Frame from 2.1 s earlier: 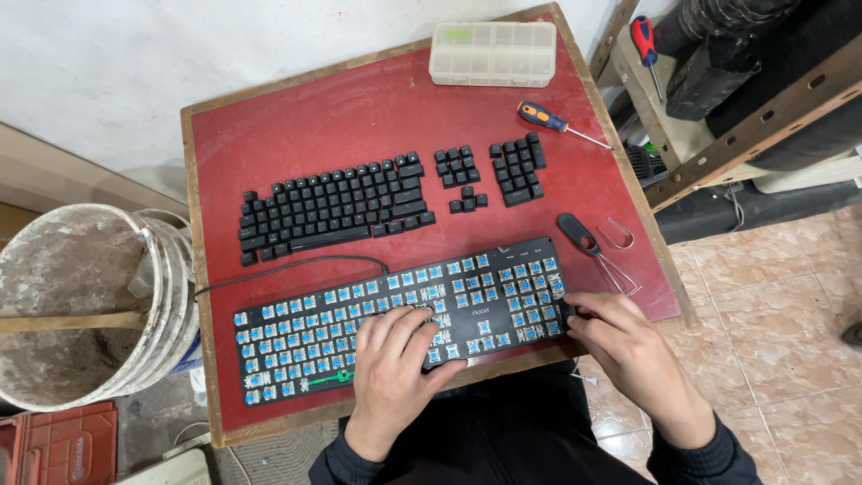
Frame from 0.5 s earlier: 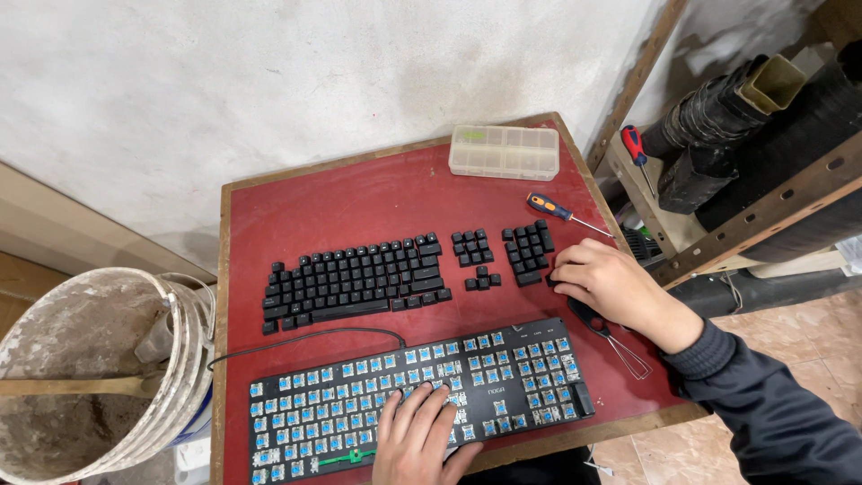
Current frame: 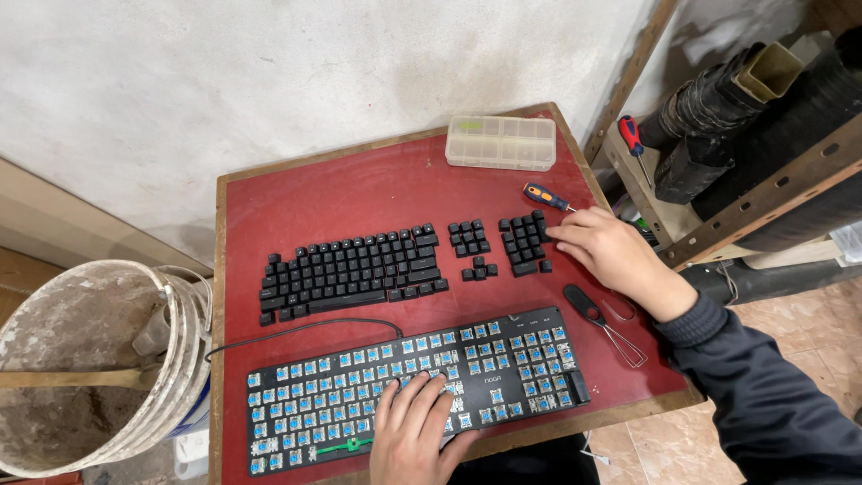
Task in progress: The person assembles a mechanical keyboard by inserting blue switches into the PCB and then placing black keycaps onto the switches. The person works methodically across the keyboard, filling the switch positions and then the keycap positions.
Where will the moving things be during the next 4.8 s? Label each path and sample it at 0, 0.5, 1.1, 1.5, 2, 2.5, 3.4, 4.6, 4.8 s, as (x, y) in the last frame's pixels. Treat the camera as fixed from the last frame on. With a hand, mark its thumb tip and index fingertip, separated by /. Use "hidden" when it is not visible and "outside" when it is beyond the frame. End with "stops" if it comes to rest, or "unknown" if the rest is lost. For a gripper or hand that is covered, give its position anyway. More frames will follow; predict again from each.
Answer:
long black keycap: (543, 232) (580, 265) (570, 356) stops
small black keycap: (537, 216) (537, 216) (537, 216) (537, 216) (537, 213) (565, 327) (560, 333) stops
small black keycap: (545, 267) (545, 267) (545, 267) (545, 267) (545, 267) (545, 267) (545, 269) (565, 399) (565, 399)
right hand: (560, 245)/(549, 232) (583, 282)/(588, 272) (575, 380)/(568, 362) (575, 375)/(566, 356) (546, 219)/(537, 207) (571, 335)/(567, 325) (549, 280)/(548, 272) (559, 274)/(544, 254) (549, 271)/(543, 258)

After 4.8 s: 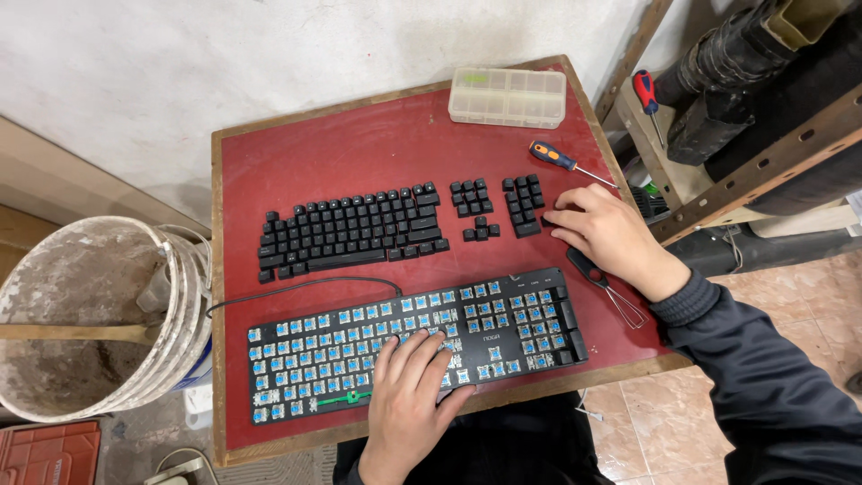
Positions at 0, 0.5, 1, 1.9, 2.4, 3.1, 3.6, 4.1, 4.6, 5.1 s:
small black keycap: (547, 220) (563, 341) stops
small black keycap: (539, 201) (539, 201) (539, 201) (538, 203) (556, 325) stops
small black keycap: (536, 190) (536, 190) (536, 190) (536, 190) (536, 190) (536, 190) (565, 235) (548, 313) stops
right hand: (553, 232)/(547, 218) (567, 348)/(565, 341) (565, 350)/(562, 348) (548, 220)/(536, 205) (556, 332)/(557, 321) (552, 232)/(550, 229) (564, 238)/(567, 238) (549, 330)/(543, 323) (548, 326)/(545, 322) (552, 211)/(541, 193)

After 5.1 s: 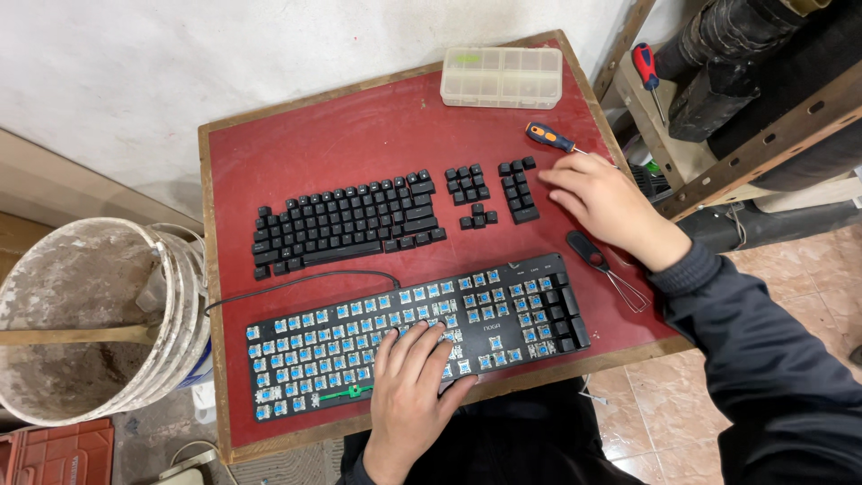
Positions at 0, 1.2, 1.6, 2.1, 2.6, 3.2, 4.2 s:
small black keycap: (529, 163) (545, 271) (546, 284) stops
long black keycap: (525, 214) (525, 214) (561, 232) (538, 352) stops
small black keycap: (527, 201) (527, 201) (527, 201) (527, 201) (527, 201) (544, 218) (542, 335)
right hand: (552, 193)/(541, 175) (547, 270)/(543, 259) (563, 239)/(570, 235) (544, 362)/(544, 357) (542, 362)/(547, 353) (542, 219)/(544, 219) (550, 345)/(546, 341)

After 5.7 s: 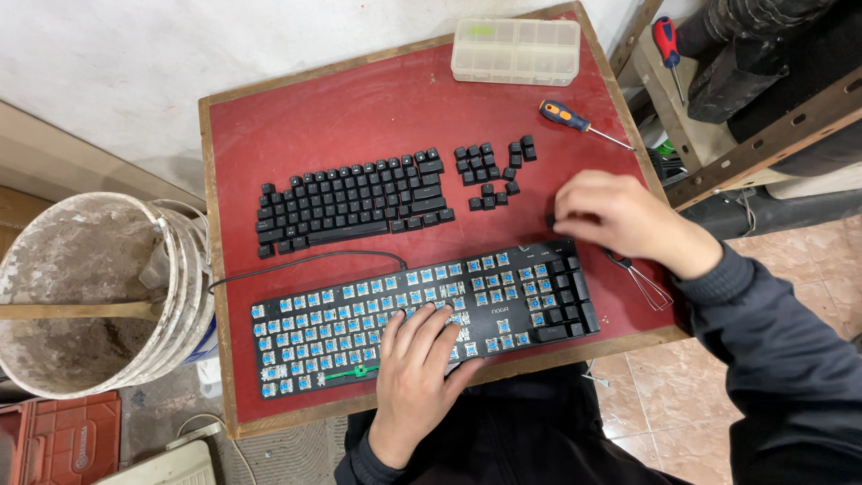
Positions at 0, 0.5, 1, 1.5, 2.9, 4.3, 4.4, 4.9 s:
small black keycap: (552, 221) (550, 300) stops
small black keycap: (529, 152) (529, 152) (529, 152) (531, 152) (544, 282) stops
small black keycap: (527, 140) (527, 140) (527, 140) (527, 140) (527, 140) (541, 141) (540, 140) (544, 160)
right hand: (553, 229)/(562, 223) (552, 309)/(551, 304) (551, 321)/(566, 318) (542, 170)/(534, 153) (543, 299)/(554, 289) (549, 155)/(561, 157) (561, 148)/(576, 150) (554, 161)/(542, 157)

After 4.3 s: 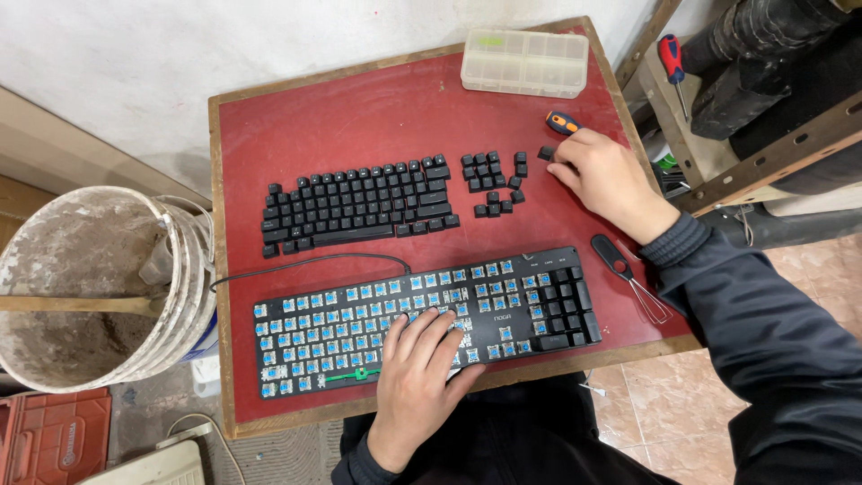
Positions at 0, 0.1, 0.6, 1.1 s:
small black keycap: (545, 152) (545, 152) (548, 171) (543, 194)
right hand: (553, 166)/(565, 169) (565, 160)/(580, 162) (557, 173)/(546, 168) (544, 200)/(538, 193)

